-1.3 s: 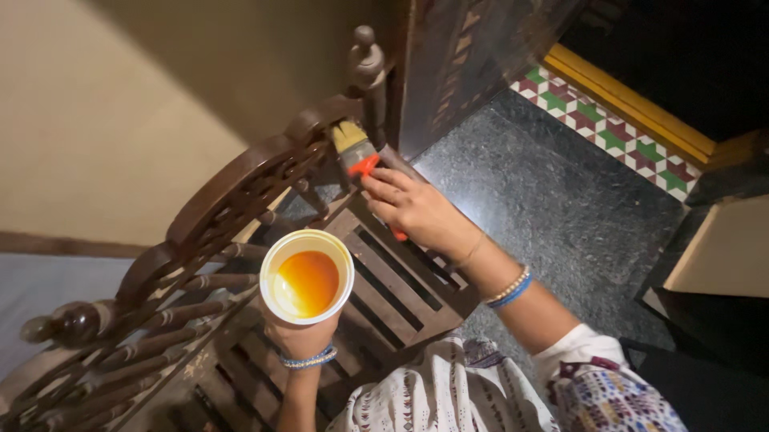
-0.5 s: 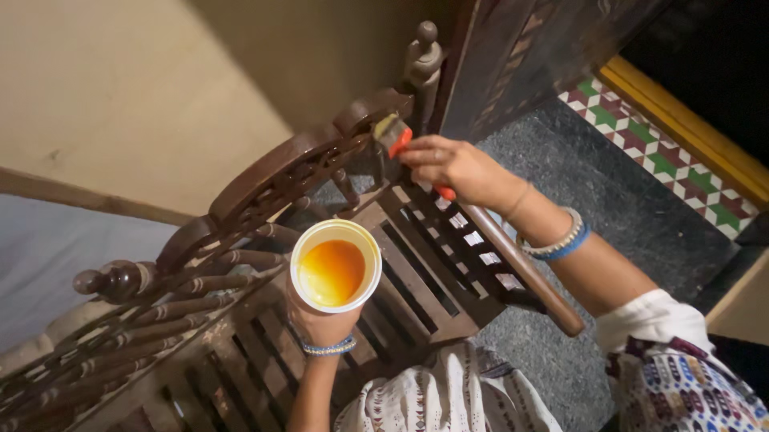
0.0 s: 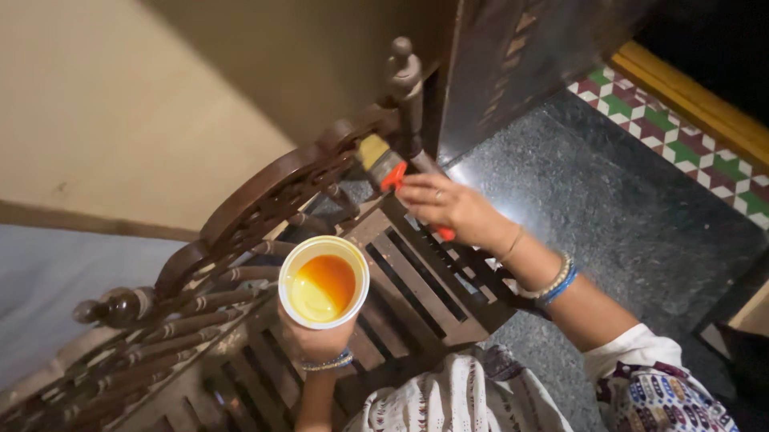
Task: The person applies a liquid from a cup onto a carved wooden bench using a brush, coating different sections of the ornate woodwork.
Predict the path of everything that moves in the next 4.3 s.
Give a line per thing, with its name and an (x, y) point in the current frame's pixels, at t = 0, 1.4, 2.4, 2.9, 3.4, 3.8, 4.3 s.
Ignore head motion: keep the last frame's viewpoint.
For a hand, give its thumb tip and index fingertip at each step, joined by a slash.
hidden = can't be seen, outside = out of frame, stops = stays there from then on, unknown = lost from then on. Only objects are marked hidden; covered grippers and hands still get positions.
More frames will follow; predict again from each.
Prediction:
white plastic cup: (323, 282) (308, 287) (307, 288) (295, 300) (303, 298) (303, 301) (297, 305)
paintbrush with orange handle: (398, 181) (385, 189) (427, 166) (362, 209) (410, 171) (386, 199) (365, 199)
left hand: (357, 290)/(293, 279) (342, 288)/(278, 276) (340, 291)/(289, 280) (335, 301)/(289, 283) (341, 300)/(278, 294) (342, 301)/(283, 294) (336, 306)/(269, 302)
right hand: (424, 217)/(409, 212) (402, 215)/(399, 209) (433, 196)/(433, 188) (376, 233)/(371, 227) (419, 196)/(418, 190) (401, 225)/(397, 219) (380, 232)/(370, 223)

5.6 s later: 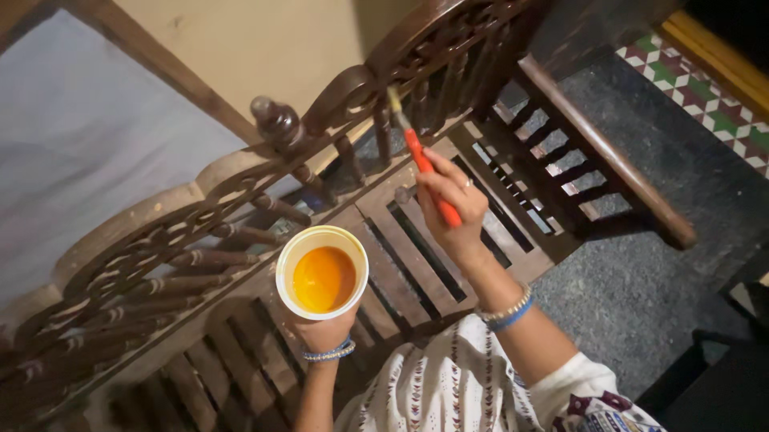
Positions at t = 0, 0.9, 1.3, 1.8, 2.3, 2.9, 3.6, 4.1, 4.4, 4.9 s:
white plastic cup: (322, 272) (329, 263) (330, 261) (340, 251) (335, 258) (330, 255) (329, 258) (334, 263) (326, 263) (320, 265)
paintbrush with orange handle: (419, 154) (387, 152) (411, 125) (427, 126) (397, 153) (393, 165) (401, 183) (368, 186) (369, 181) (374, 163)
left hand: (354, 281)/(297, 267) (365, 271)/(319, 247) (367, 274)/(326, 255) (376, 264)/(320, 241) (373, 265)/(329, 245) (368, 262)/(317, 245) (369, 268)/(322, 246) (372, 263)/(329, 239) (368, 265)/(326, 240) (358, 270)/(310, 254)
right hand: (421, 181)/(423, 176) (395, 181)/(382, 170) (415, 132)/(412, 124) (437, 134)/(439, 123) (431, 161)/(431, 154) (426, 171)/(427, 163) (412, 210)/(414, 200) (383, 229)/(370, 212) (364, 225)/(361, 210) (387, 195)/(376, 185)

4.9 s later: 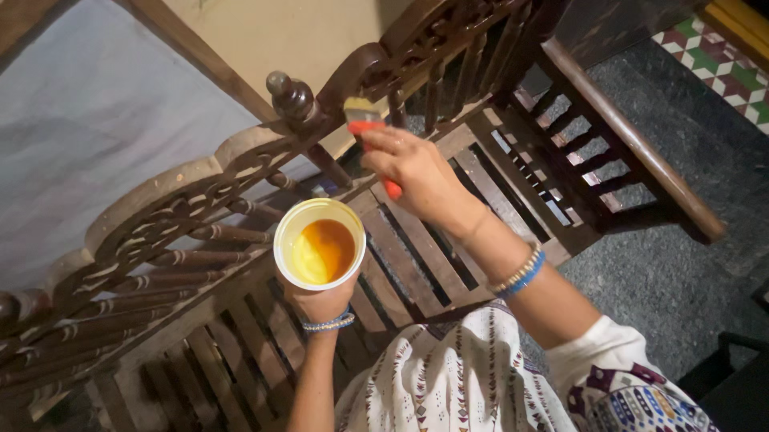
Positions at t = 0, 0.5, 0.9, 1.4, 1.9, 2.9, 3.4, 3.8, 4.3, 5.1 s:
paintbrush with orange handle: (371, 139) (387, 132) (375, 139) (383, 160) (382, 167) (390, 164) (392, 161) (396, 167) (371, 175) (404, 162)
right hand: (385, 173)/(373, 163) (405, 155)/(398, 150) (389, 160)/(385, 156) (407, 189)/(396, 183) (398, 207)/(389, 197) (387, 189)/(392, 183) (392, 203)/(390, 188) (392, 199)/(392, 188) (378, 208)/(377, 198) (410, 189)/(412, 181)

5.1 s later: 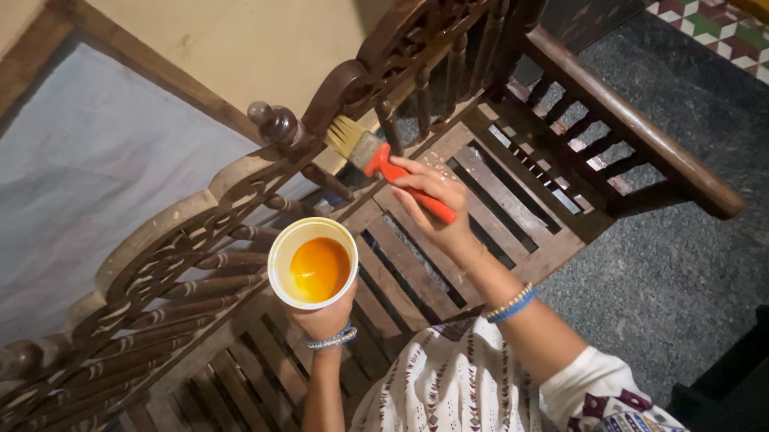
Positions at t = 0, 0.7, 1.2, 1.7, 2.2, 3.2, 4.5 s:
white plastic cup: (312, 263) (313, 259) (319, 254) (312, 253) (314, 248) (317, 259) (290, 246)
paintbrush with orange handle: (386, 167) (382, 169) (375, 179) (384, 167) (436, 129) (545, 4) (327, 228)
left hand: (351, 266)/(301, 250) (355, 266)/(313, 251) (360, 259)/(313, 243) (358, 253)/(300, 246) (363, 246)/(298, 245) (366, 253)/(316, 246) (323, 246)/(281, 232)
right hand: (394, 193)/(396, 185) (391, 196)/(388, 186) (397, 212)/(382, 202) (410, 199)/(394, 185) (447, 166)/(440, 156) (572, 26)/(574, 12) (338, 221)/(336, 206)

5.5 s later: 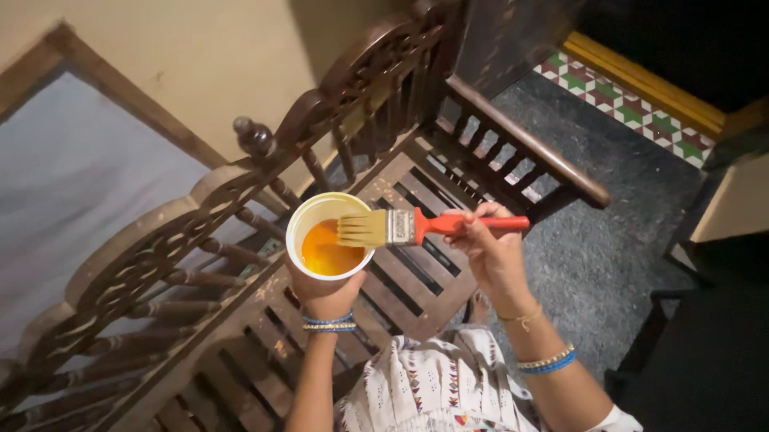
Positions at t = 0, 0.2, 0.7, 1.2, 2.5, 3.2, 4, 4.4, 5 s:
white plastic cup: (330, 236) (344, 232) (405, 210) (409, 175) (422, 104) (426, 108) stops
paintbrush with orange handle: (429, 226) (441, 222) (488, 199) (519, 166) outside outside outside outside outside
left hand: (365, 260)/(311, 229) (380, 252)/(319, 226) (440, 224)/(406, 198) (444, 188)/(395, 158) (456, 118)/(415, 101) (459, 124)/(417, 104) (458, 124)/(410, 105) stops
right hand: (474, 217)/(477, 214) (482, 214)/(483, 209) (527, 194)/(512, 185) (560, 161)/(546, 154) outside outside outside outside outside

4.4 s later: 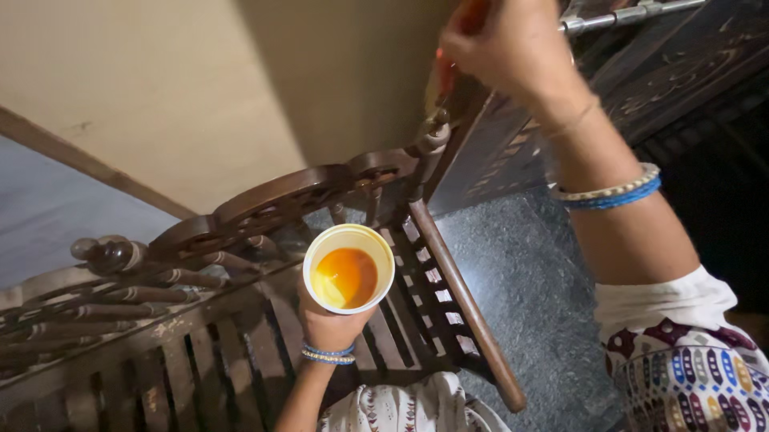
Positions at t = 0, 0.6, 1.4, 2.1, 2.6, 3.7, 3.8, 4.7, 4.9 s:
white plastic cup: (348, 269) (346, 270) (340, 271) (330, 271) (337, 271) (337, 271) (337, 271) (315, 286) (311, 289)
paintbrush with orange handle: (452, 58) (445, 74) (487, 121) (525, 158) (510, 171) (489, 184) (475, 189) (400, 168) (422, 184)
left hand: (378, 290)/(324, 257) (375, 292)/(322, 260) (368, 296)/(322, 265) (361, 293)/(320, 263) (368, 291)/(326, 263) (368, 293)/(326, 264) (368, 293)/(324, 264) (348, 308)/(310, 278) (346, 310)/(305, 280)
right hand: (450, 37)/(458, 41) (433, 65)/(449, 64) (493, 123)/(493, 112) (561, 154)/(551, 151) (544, 174)/(534, 170) (511, 211)/(515, 198) (490, 211)/(496, 196) (380, 191)/(384, 175) (419, 228)/(409, 202)

